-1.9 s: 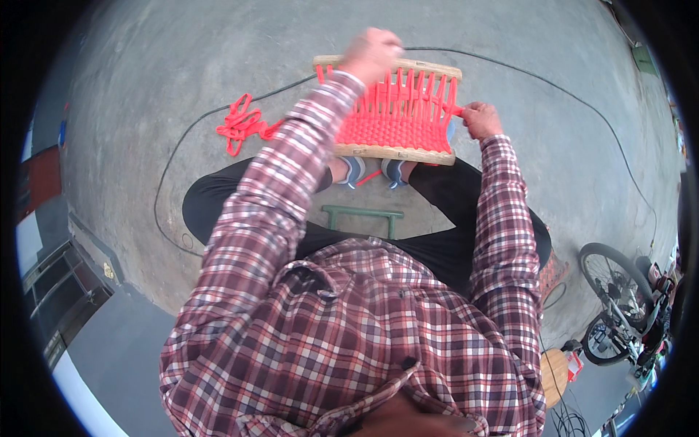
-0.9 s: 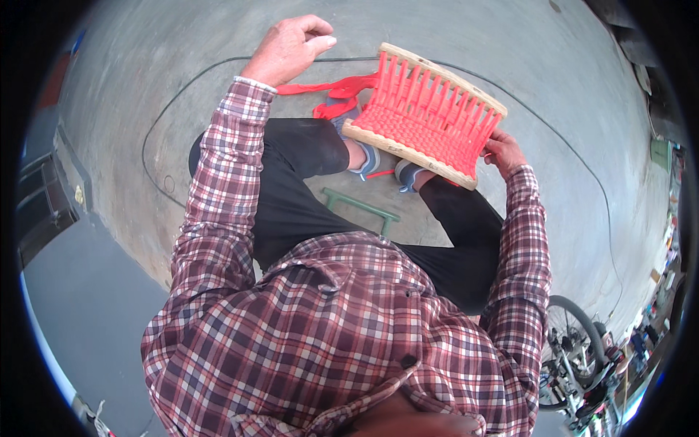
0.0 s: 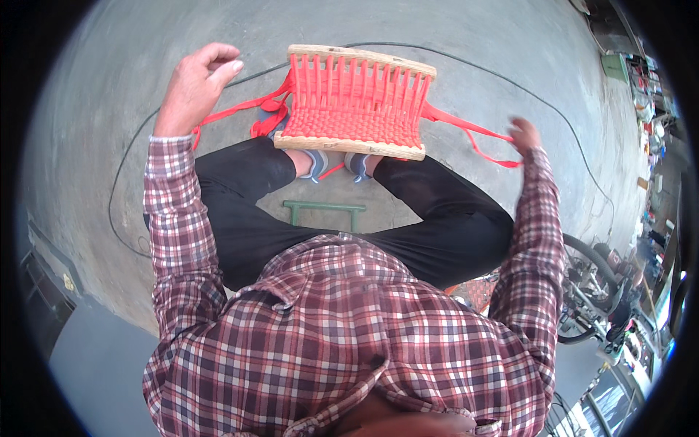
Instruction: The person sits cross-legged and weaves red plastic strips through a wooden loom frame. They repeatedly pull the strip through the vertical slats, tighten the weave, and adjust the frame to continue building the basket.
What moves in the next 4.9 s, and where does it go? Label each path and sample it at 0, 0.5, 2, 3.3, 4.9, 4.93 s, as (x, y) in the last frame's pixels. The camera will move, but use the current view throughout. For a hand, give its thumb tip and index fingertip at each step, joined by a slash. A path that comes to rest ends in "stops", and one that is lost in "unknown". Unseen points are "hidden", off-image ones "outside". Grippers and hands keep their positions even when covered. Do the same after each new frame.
long red weaving strip: (467, 127) (463, 117) (439, 128) (509, 153) (499, 153) (503, 154)
left hand: (235, 63)/(232, 57) (202, 95)/(203, 91) (232, 102)/(226, 97) (228, 104)/(223, 99) (264, 100)/(258, 97) (265, 100)/(259, 96)
right hand: (507, 127)/(509, 124) (489, 117)/(488, 119) (423, 109)/(419, 104) (559, 159)/(560, 156) (511, 142)/(519, 146) (525, 149)/(531, 153)

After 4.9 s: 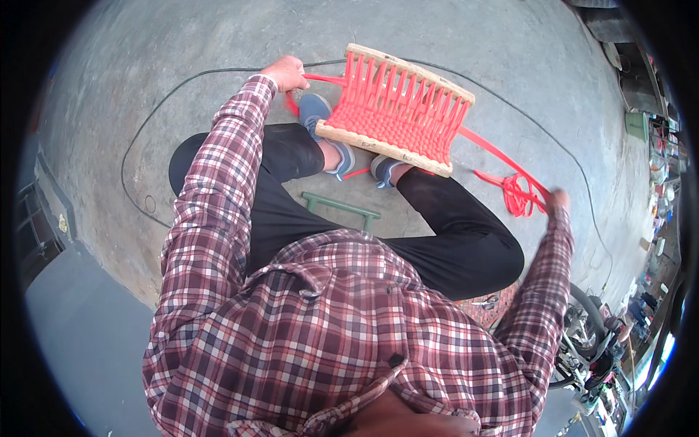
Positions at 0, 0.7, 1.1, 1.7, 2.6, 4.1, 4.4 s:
long red weaving strip: (519, 190) (517, 193) (520, 190) (495, 186) (520, 192) stops
left hand: (309, 89)/(303, 84) (292, 85)/(291, 83) (298, 51)/(298, 49) (333, 71)/(331, 72) (332, 86)/(333, 83) (336, 89)/(334, 81) (330, 76)/(323, 64)
right hand: (538, 190)/(543, 195) (447, 136)/(443, 135) (454, 137)/(449, 136) (490, 155)/(496, 140) (457, 134)/(452, 128) (462, 140)/(462, 140) (450, 133)/(443, 124)

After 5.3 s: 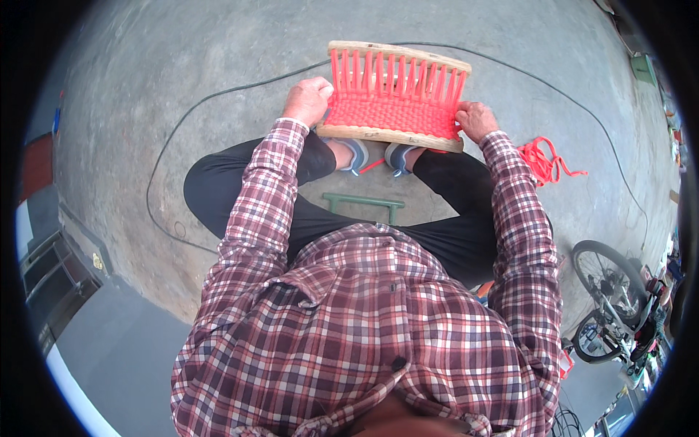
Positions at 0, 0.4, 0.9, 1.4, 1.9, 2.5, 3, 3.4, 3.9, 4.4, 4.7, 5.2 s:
left hand: (331, 90)/(329, 92) (325, 96)/(322, 97) (323, 82)/(321, 83) (333, 99)/(335, 95) (335, 83)/(341, 84) (339, 91)/(342, 94) (331, 91)/(331, 95) (337, 90)/(336, 95) (367, 136)/(372, 87) (368, 139)/(367, 96) (370, 136)/(380, 90) (372, 134)/(382, 95)
right hand: (457, 112)/(456, 115) (462, 128)/(465, 131) (462, 119)/(462, 120) (474, 127)/(476, 129) (456, 117)/(450, 115) (457, 114)/(454, 116) (477, 126)/(475, 129) (472, 119)/(472, 117) (396, 140)/(394, 89) (397, 126)/(393, 95) (396, 66)/(401, 46) (383, 56)/(393, 49)

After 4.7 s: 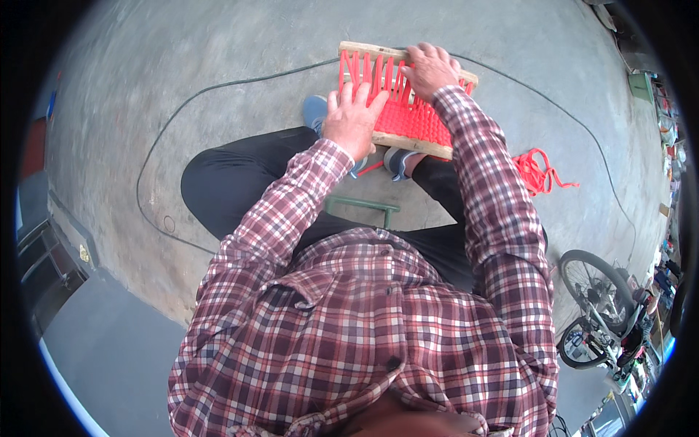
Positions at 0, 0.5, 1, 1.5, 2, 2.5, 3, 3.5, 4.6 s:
wooden stool frame with red weave: (402, 99) (405, 103) (404, 103) (403, 96) (400, 98) (407, 101) (393, 102) (388, 99) (384, 103)
left hand: (371, 141)/(386, 96) (374, 140)/(387, 101) (379, 148)/(383, 114) (362, 143)/(359, 97) (368, 152)/(360, 115) (392, 145)/(400, 93) (396, 135)/(405, 114) (409, 150)/(423, 104) (434, 142)/(453, 117)
right hand: (402, 72)/(409, 52) (390, 61)/(400, 55) (393, 60)/(403, 53) (357, 57)/(368, 49) (358, 58)/(369, 46) (416, 55)/(424, 44) (421, 64)/(429, 55) (412, 60)/(421, 53) (410, 63)/(419, 55)

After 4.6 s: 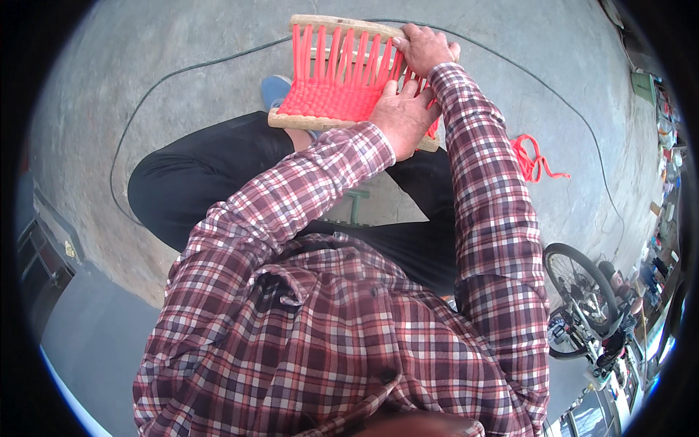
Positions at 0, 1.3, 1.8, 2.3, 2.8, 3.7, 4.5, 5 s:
wooden stool frame with red weave: (363, 83) (364, 80) (374, 79) (377, 80) (376, 82) (382, 77) (390, 76) (396, 78)
left hand: (417, 127)/(439, 101) (390, 133)/(400, 92) (312, 69)/(317, 72) (318, 73)/(321, 75) (315, 77)/(317, 79) (323, 71)/(324, 73) (327, 67)/(332, 69) (340, 80)/(331, 55)
right hand: (394, 39)/(405, 31) (402, 35)/(409, 24) (437, 106)/(427, 97) (437, 109)/(428, 95) (446, 134)/(448, 134) (437, 101)/(434, 97) (452, 105)/(450, 104) (459, 92)/(463, 85)

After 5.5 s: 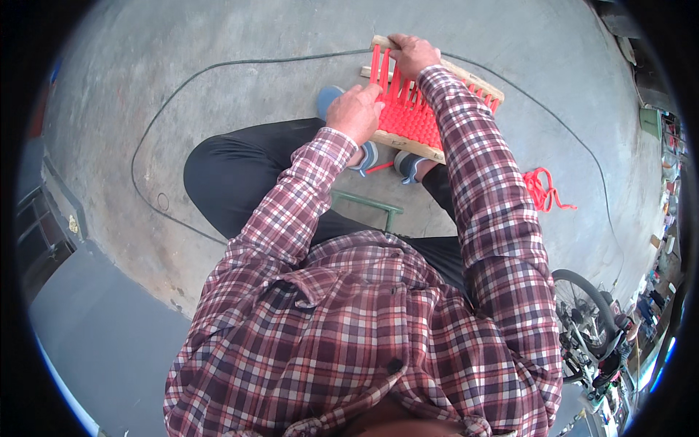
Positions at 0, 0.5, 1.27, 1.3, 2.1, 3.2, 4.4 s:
left hand: (381, 107)/(377, 93) (379, 121)/(375, 107) (440, 48)/(408, 44) (441, 49)/(409, 45) (460, 54)/(429, 47) (450, 56)/(417, 47) (444, 52)/(412, 45)
right hand: (390, 51)/(392, 39) (393, 54)/(393, 40) (375, 123)/(393, 98) (375, 124)/(394, 99) (403, 131)/(419, 105) (415, 156)/(438, 123) (466, 150)/(466, 148)

